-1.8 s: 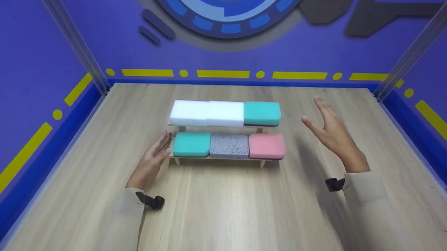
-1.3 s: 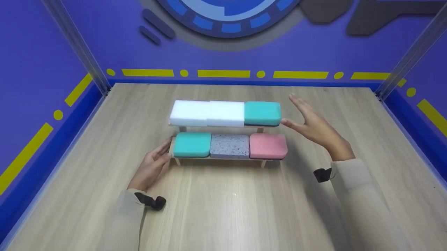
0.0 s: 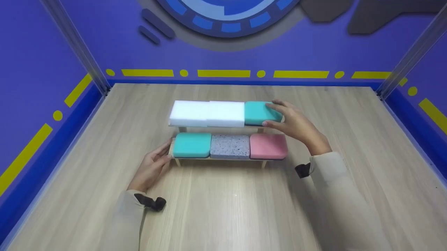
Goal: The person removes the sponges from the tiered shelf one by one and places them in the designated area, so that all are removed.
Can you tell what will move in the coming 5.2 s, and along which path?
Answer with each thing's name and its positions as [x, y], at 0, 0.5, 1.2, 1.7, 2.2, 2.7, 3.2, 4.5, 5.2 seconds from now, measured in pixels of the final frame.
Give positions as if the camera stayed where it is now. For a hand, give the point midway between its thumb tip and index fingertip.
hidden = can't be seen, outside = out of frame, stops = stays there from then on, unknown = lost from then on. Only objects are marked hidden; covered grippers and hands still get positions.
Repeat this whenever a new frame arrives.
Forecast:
teal sponge: [263, 114] [264, 113] [271, 113] [280, 113] [290, 112] [298, 115] [301, 121] [297, 131] [298, 131]
right hand: [267, 117] [269, 118] [276, 117] [285, 117] [294, 117] [303, 119] [304, 126] [301, 133] [303, 133]

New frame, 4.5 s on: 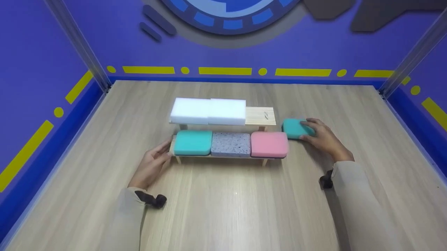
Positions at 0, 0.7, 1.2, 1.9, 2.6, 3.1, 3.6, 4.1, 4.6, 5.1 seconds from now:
right hand: [302, 132] [304, 132] [307, 128] [309, 117] [294, 105] [277, 103] [262, 104] [248, 109] [240, 112] [236, 115]

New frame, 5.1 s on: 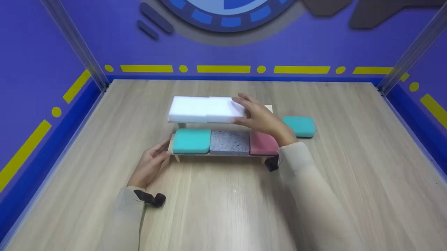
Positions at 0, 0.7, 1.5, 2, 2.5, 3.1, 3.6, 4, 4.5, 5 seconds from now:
white sponge: [226, 109] [226, 109] [228, 110] [231, 109] [238, 109] [248, 106] [258, 105] [266, 105] [277, 105] [283, 105]
right hand: [235, 113] [235, 113] [236, 115] [240, 113] [246, 113] [257, 110] [268, 110] [276, 110] [286, 110] [293, 111]

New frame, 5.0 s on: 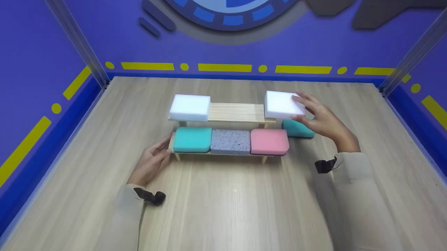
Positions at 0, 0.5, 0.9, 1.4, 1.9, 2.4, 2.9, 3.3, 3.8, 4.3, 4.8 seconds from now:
white sponge: [285, 105] [292, 106] [298, 107] [306, 110] [311, 114] [317, 116] [321, 119] [325, 119] [329, 120] [334, 120] [337, 122]
right hand: [294, 111] [300, 112] [306, 112] [313, 115] [318, 118] [324, 121] [328, 123] [332, 123] [336, 124] [341, 125] [344, 126]

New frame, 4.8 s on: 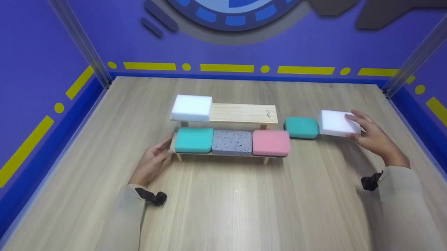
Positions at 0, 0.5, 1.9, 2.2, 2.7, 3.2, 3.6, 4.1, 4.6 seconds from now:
right hand: [347, 128] [348, 130] [343, 138] [344, 139] [344, 136] [346, 135] [346, 131] [348, 127] [344, 120]

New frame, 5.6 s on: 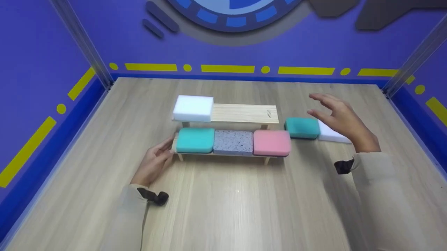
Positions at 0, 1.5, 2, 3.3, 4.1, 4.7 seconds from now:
right hand: [310, 107] [256, 104] [236, 106] [211, 110] [209, 113] [210, 115]

